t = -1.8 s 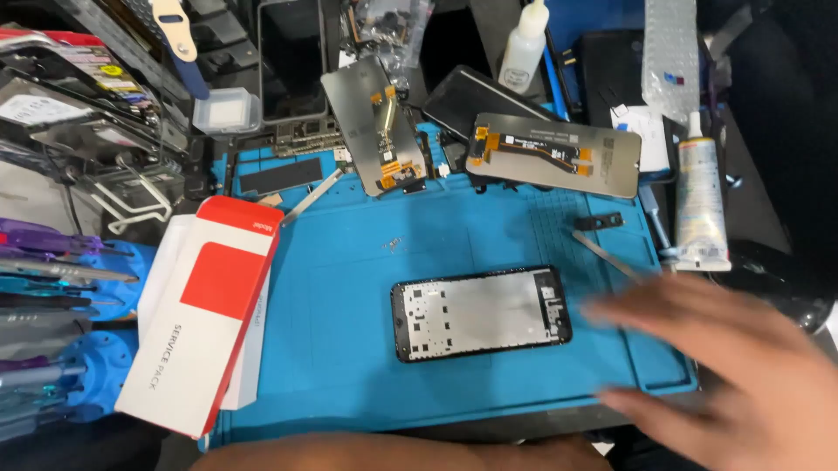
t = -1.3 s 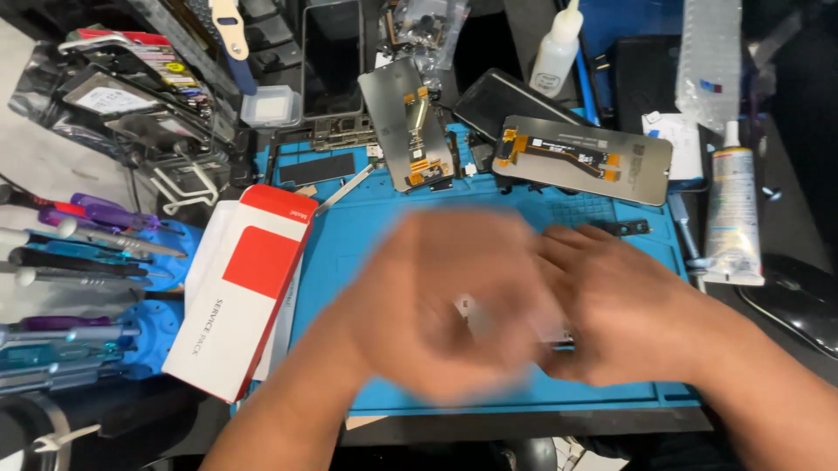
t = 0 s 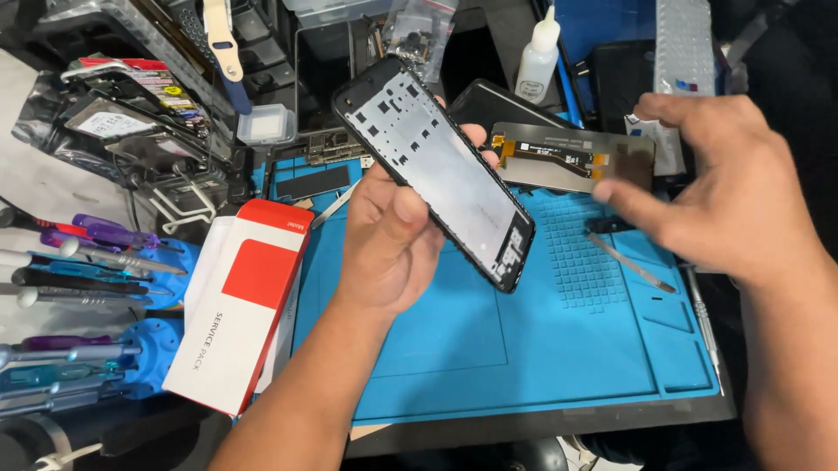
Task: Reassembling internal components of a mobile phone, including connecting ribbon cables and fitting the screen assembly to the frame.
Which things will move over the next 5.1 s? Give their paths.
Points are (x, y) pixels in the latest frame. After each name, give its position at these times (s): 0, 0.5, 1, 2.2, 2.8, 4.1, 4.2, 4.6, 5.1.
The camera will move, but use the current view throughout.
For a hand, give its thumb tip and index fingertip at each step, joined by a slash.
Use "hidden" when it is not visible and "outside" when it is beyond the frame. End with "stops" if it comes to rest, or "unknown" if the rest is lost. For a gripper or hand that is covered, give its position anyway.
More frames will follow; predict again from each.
black phone frame with silver inner plate: (435, 173) (435, 171) (453, 183) (429, 184) (397, 169) (463, 193) (479, 208) (489, 222) (488, 221)
phone screen panel with long orange ribbon cable: (574, 158) (561, 164) (597, 145) (526, 221) (567, 205) (620, 163) (620, 158) (626, 148) (622, 147)
left hand: (411, 199)/(442, 119) (370, 170)/(477, 118) (384, 178)/(499, 136) (372, 180)/(463, 132) (344, 172)/(422, 117) (406, 181)/(506, 160) (424, 194)/(521, 175) (432, 209)/(534, 186) (433, 210)/(531, 186)
right hand: (609, 196)/(646, 104) (596, 214)/(630, 105) (628, 180)/(661, 91) (610, 284)/(594, 121) (609, 282)/(571, 185) (680, 190)/(665, 77) (680, 194)/(665, 77) stops

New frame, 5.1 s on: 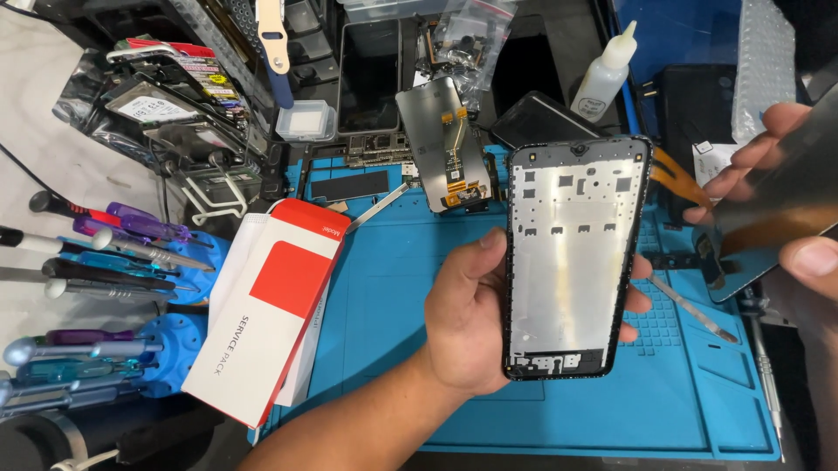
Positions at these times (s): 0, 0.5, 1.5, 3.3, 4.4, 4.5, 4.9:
black phone frame with silver inner plate: (571, 258) (574, 260) (584, 271) (532, 233) (528, 233) stops
phone screen panel with long orange ribbon cable: (780, 203) (777, 210) (788, 217) (781, 226) stops
left hand: (501, 236)/(612, 219) (504, 238)/(619, 220) (511, 250)/(628, 226) (465, 215)/(573, 189) (466, 216)/(565, 184) (466, 217)/(564, 184) (464, 219)/(558, 181)
right hand: (777, 247)/(765, 110) (785, 251)/(775, 115) (799, 254)/(791, 109) (820, 284)/(778, 128) (815, 279)/(779, 120) (820, 282)/(778, 121) (804, 276)/(780, 119)

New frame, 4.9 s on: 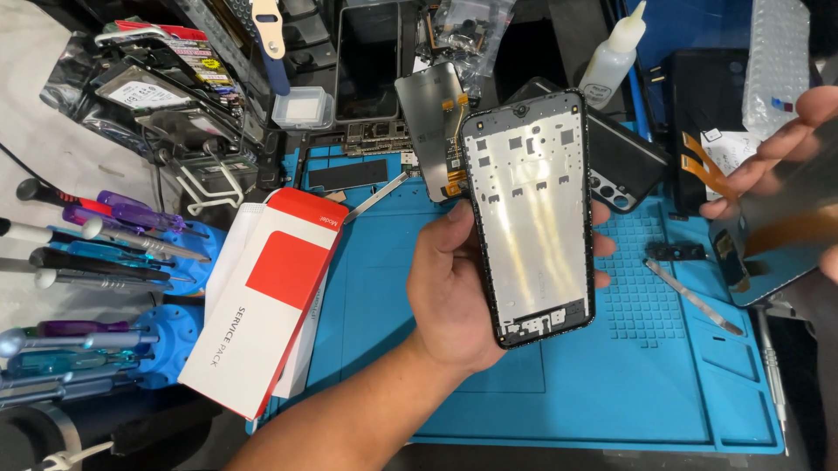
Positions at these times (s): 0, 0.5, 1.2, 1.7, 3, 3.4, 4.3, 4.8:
black phone frame with silver inner plate: (530, 218) (531, 221) (533, 223) (533, 224) (526, 196) (525, 192) (538, 196) (555, 197)
phone screen panel with long orange ribbon cable: (790, 216) (790, 216) (788, 225) (786, 231) (786, 232) (764, 242) (747, 232) (734, 227)
left hand: (467, 208)/(564, 169) (464, 205)/(565, 168) (465, 205)/(572, 176) (467, 206)/(571, 174) (489, 225)/(519, 149) (499, 243)/(511, 149) (520, 273)/(509, 152) (557, 297)/(512, 157)
right hand: (816, 268)/(795, 106) (826, 278)/(789, 114) (833, 287)/(782, 125) (822, 298)/(777, 131) (791, 351)/(713, 176) (760, 340)/(693, 178) (746, 326)/(688, 187) (730, 330)/(695, 185)

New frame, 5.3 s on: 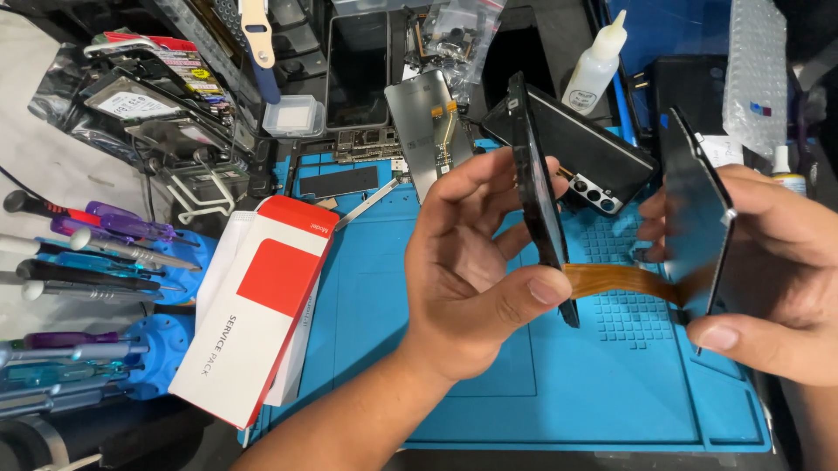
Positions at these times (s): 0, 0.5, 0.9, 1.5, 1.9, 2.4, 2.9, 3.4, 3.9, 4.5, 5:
black phone frame with silver inner plate: (542, 199) (567, 210) (584, 219) (588, 223) (589, 226) (593, 227) (592, 228) (591, 227) (583, 235) (579, 243) (576, 247)
phone screen panel with long orange ribbon cable: (697, 222) (656, 217) (636, 224) (626, 222) (620, 222) (618, 223) (623, 223) (621, 227) (614, 235) (604, 243) (602, 246)
left hand: (557, 286)/(503, 166) (577, 283)/(529, 169) (591, 286)/(548, 177) (588, 280)/(549, 179) (592, 281)/(549, 179) (596, 291)/(555, 183) (598, 288)/(563, 184) (594, 282)/(563, 182) (581, 243)/(590, 183) (570, 224)/(585, 192) (578, 245)/(590, 206)
right hand: (699, 330)/(679, 192) (667, 320)/(668, 184) (641, 308)/(650, 181) (628, 305)/(638, 195) (627, 306)/(637, 196) (626, 308)/(636, 200) (630, 309)/(640, 198) (632, 311)/(641, 202) (626, 307)/(637, 198) (616, 288)/(619, 199) (616, 288)/(615, 202)

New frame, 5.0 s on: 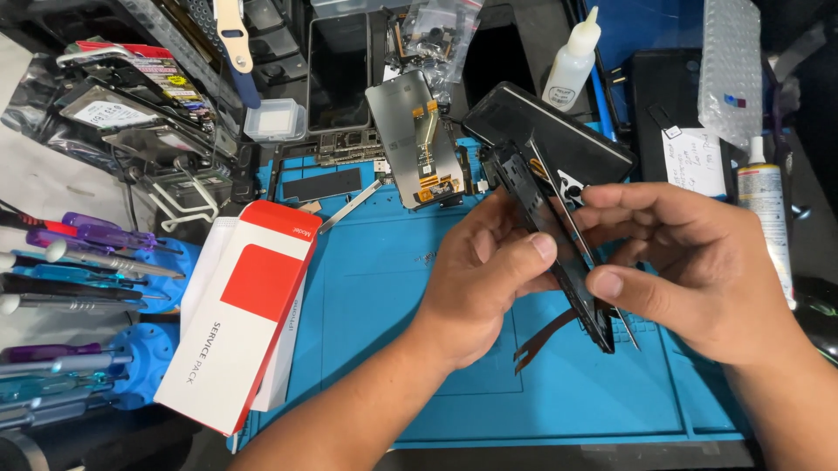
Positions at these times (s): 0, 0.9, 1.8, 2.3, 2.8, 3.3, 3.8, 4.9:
black phone frame with silver inner plate: (550, 243) (555, 246) (542, 247) (526, 262) (501, 243) (501, 241) (439, 227) (448, 236)
phone screen panel with long orange ribbon cable: (577, 241) (577, 242) (571, 243) (571, 241) (559, 250) (557, 246) (487, 197) (507, 211)
left hand: (550, 241)/(563, 202) (556, 238)/(567, 199) (542, 238)/(562, 212) (533, 220)/(557, 214) (553, 224)/(540, 217) (564, 236)/(552, 206) (445, 182)/(486, 163) (483, 200)/(485, 172)
right hand: (592, 282)/(589, 197) (591, 276)/(583, 202) (588, 278)/(578, 208) (588, 268)/(574, 208) (574, 285)/(557, 214) (578, 285)/(572, 199) (640, 273)/(603, 278) (556, 262)/(611, 257)

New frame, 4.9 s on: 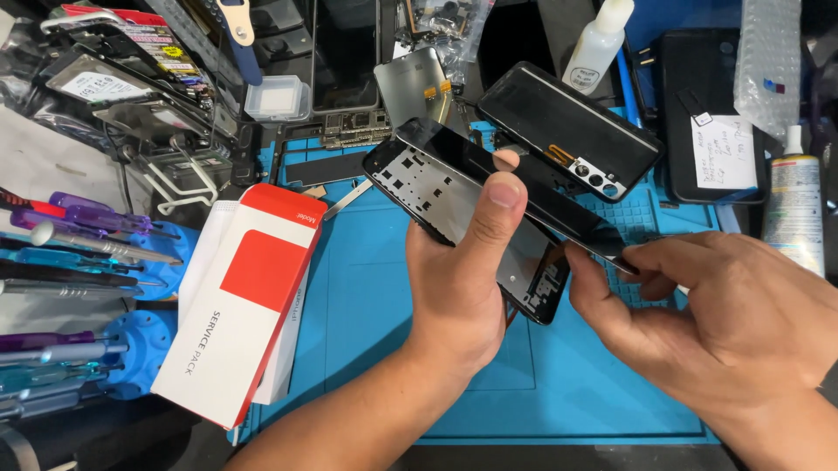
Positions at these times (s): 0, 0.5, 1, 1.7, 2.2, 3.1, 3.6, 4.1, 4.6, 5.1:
left hand: (507, 183)/(505, 153) (505, 181)/(513, 163) (508, 182)/(518, 161) (509, 183)/(517, 164) (545, 199)/(528, 177) (547, 192)/(514, 174) (552, 196)/(518, 176) (551, 198)/(521, 177) (545, 194)/(517, 172) (487, 200)/(472, 131)
right hand: (574, 252)/(634, 248) (587, 279)/(633, 259) (588, 283)/(632, 263) (577, 312)/(641, 256) (617, 284)/(601, 235) (583, 290)/(609, 235) (580, 282)/(607, 255) (646, 270)/(604, 225) (610, 309)/(585, 239) (589, 316)/(574, 239)

